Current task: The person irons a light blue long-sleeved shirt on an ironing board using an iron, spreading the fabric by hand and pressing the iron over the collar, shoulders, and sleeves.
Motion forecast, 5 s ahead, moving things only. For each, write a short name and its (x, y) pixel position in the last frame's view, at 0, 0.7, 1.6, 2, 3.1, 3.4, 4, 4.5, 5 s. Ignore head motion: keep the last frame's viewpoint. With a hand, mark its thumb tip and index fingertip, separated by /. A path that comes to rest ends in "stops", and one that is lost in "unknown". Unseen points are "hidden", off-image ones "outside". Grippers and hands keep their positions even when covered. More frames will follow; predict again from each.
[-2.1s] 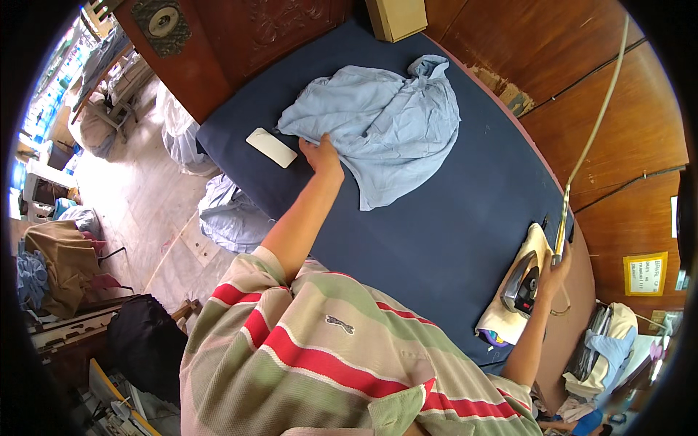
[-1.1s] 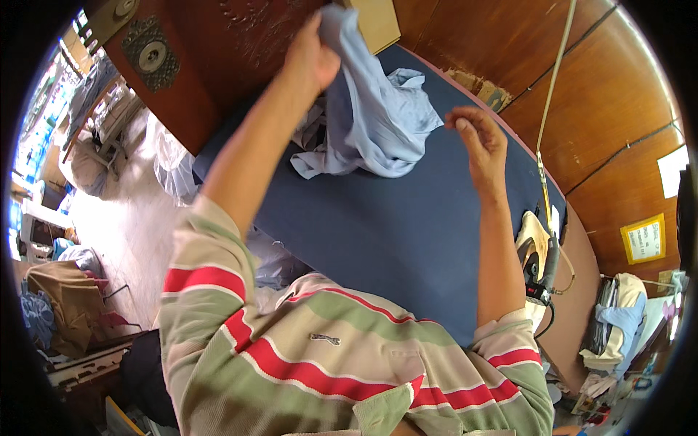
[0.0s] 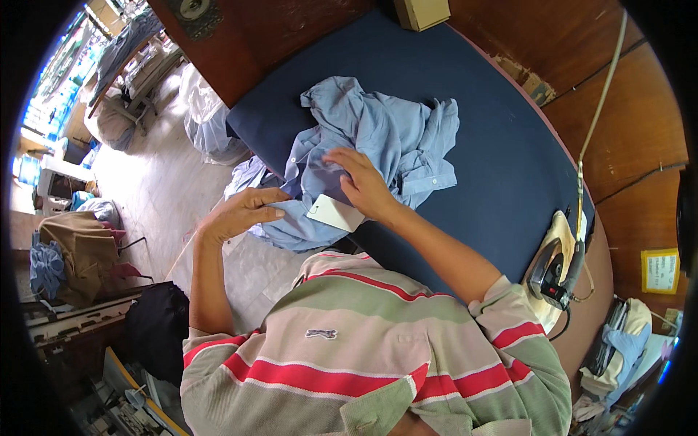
light blue long-sleeved shirt: (365, 153) (362, 149) (357, 177) (360, 167) (303, 42) (393, 173) (398, 179) (393, 176) (391, 177)
steam iron with grey handle: (554, 275) (554, 275) (554, 275) (554, 275) (554, 275) (554, 275) (552, 278) (529, 237) (496, 204)
left hand: (284, 214)/(291, 207) (207, 193)/(218, 197) (323, 159)/(336, 155) (307, 135)/(327, 140) outside (440, 103)/(436, 101) (465, 142)/(474, 132) (446, 119)/(452, 115) (450, 118)/(449, 118)
right hand: (337, 183)/(325, 161) (304, 185)/(285, 178) (349, 138)/(355, 133) (352, 107)/(360, 122) (542, 9)/outside (483, 181)/(480, 178) (569, 269)/(577, 275) (533, 224)/(545, 211) (492, 177)/(501, 183)

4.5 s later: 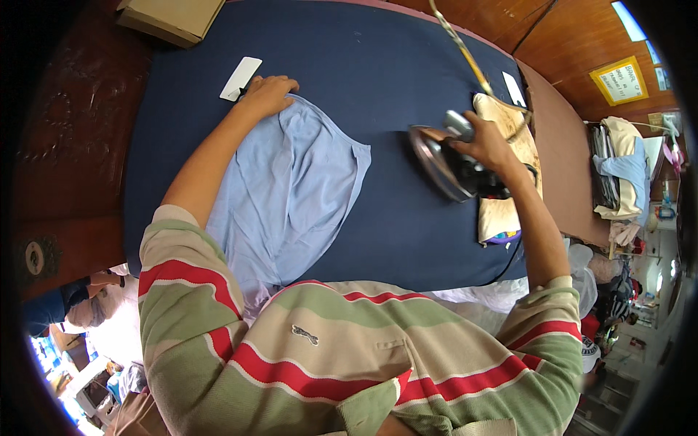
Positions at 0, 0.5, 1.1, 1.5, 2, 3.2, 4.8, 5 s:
light blue long-sleeved shirt: (286, 191) (286, 193) (284, 194) (283, 192) (288, 197) (270, 212) (307, 213) (288, 169)
steam iron with grey handle: (458, 163) (394, 158) (349, 122) (331, 108) (315, 97) (469, 168) (524, 188) (524, 188)
left hand: (289, 101)/(294, 89) (293, 93)/(293, 93) (291, 94)/(286, 88) (267, 90)/(268, 84) (259, 85)/(259, 82) (252, 135)/(247, 138) (213, 209)/(203, 204) (121, 166)/(131, 175)
right hand: (455, 143)/(461, 116) (371, 135)/(389, 126) (325, 96)/(342, 89) (303, 82)/(320, 76) (285, 71)/(301, 67) (475, 125)/(485, 115) (509, 115)/(490, 104) (530, 74)/(509, 62)

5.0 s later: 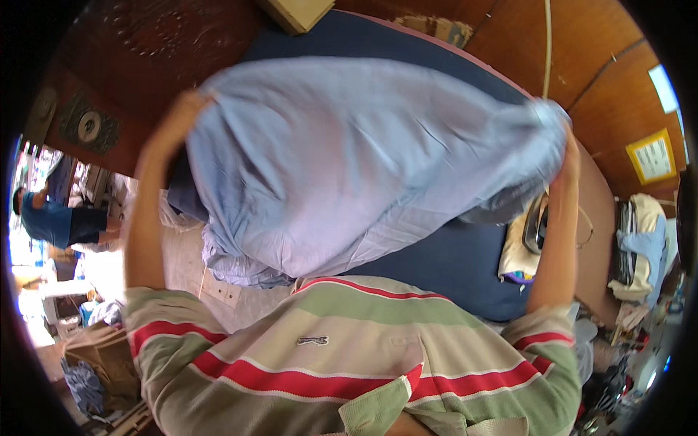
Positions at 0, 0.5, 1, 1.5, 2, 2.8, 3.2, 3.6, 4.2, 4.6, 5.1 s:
light blue long-sleeved shirt: (349, 158) (293, 35) (315, 127) (315, 127) (315, 127) (315, 127) (315, 127) (322, 137) (330, 153) (325, 164) (335, 152)
right hand: (558, 119)/(543, 108) (612, 64)/(614, 46) (405, 232)/(401, 223) (305, 175)/(298, 172) (307, 176)/(300, 169) (317, 165)/(311, 158) (471, 136)/(476, 129) (468, 136)/(471, 139) (503, 200)/(511, 191) (455, 229)/(453, 216) (463, 193)/(466, 194)

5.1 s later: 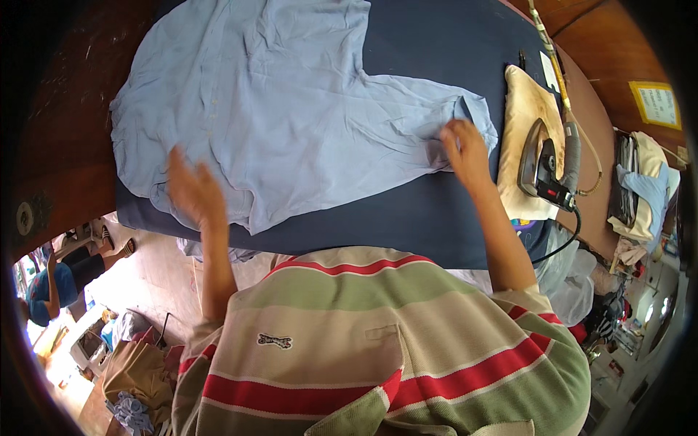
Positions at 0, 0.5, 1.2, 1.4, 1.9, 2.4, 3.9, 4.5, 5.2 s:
light blue long-sleeved shirt: (267, 109) (268, 104) (280, 105) (279, 105) (277, 94) (277, 94) (284, 90) (267, 90) (267, 90)
left hand: (198, 160)/(178, 145) (367, 78)/(384, 67) (425, 181)/(431, 161) (424, 185)/(428, 176) (386, 111)/(384, 88) (380, 82)/(382, 70) (440, 163)/(439, 160) (369, 73)/(375, 66) (368, 123)/(371, 103)
right hand: (445, 132)/(448, 132) (445, 94)/(455, 84) (469, 118)/(465, 110) (479, 108)/(476, 98) (445, 122)/(452, 99) (452, 100)/(451, 82) (458, 86)/(459, 82) (442, 109)/(447, 86) (560, 141)/(565, 143)

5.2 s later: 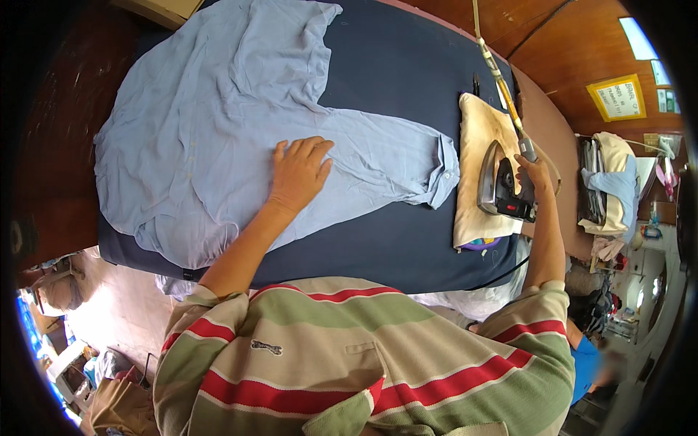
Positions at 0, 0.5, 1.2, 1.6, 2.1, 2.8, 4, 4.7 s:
steam iron with grey handle: (505, 183) (400, 140) (376, 130) (375, 129) (413, 144) (375, 136) (351, 166) (358, 157)
left hand: (328, 164)/(330, 146) (327, 110)/(331, 94) (315, 114)/(312, 105) (316, 113)/(313, 104) (342, 192)/(334, 157) (371, 228)/(379, 207) (258, 247)/(257, 229) (316, 232)/(326, 215)
right hand: (515, 157)/(521, 159) (407, 123)/(402, 97) (359, 107)/(379, 100) (360, 103)/(380, 97) (400, 112)/(422, 114) (351, 114)/(362, 98) (335, 169)/(335, 144) (333, 147)/(338, 127)

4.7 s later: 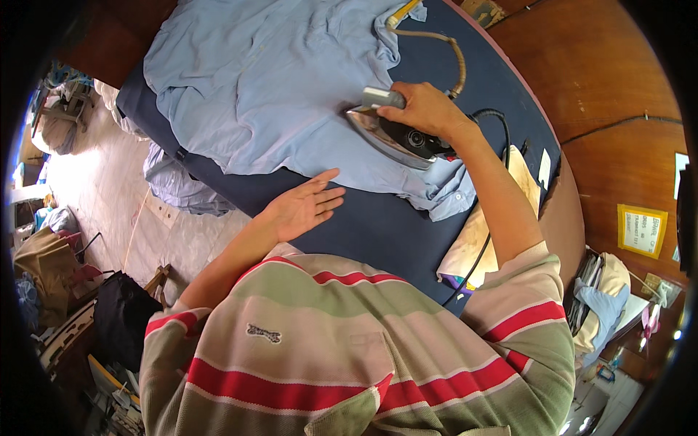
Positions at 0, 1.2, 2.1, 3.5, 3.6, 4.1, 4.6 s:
steam iron with grey handle: (398, 133) (400, 175) (330, 166) (428, 130) (429, 124) (424, 121) (481, 117)
left hand: (321, 182)/(337, 176) (270, 174)/(274, 171) (256, 151)/(246, 142) (338, 173)/(337, 141) (338, 176)/(337, 144) (337, 175)/(337, 143) (328, 178)/(333, 153)
right hand: (382, 112)/(393, 102) (397, 189)/(404, 171) (316, 178)/(329, 155) (424, 105)/(435, 98) (427, 98)/(438, 92) (421, 103)/(432, 97) (490, 96)/(500, 88)

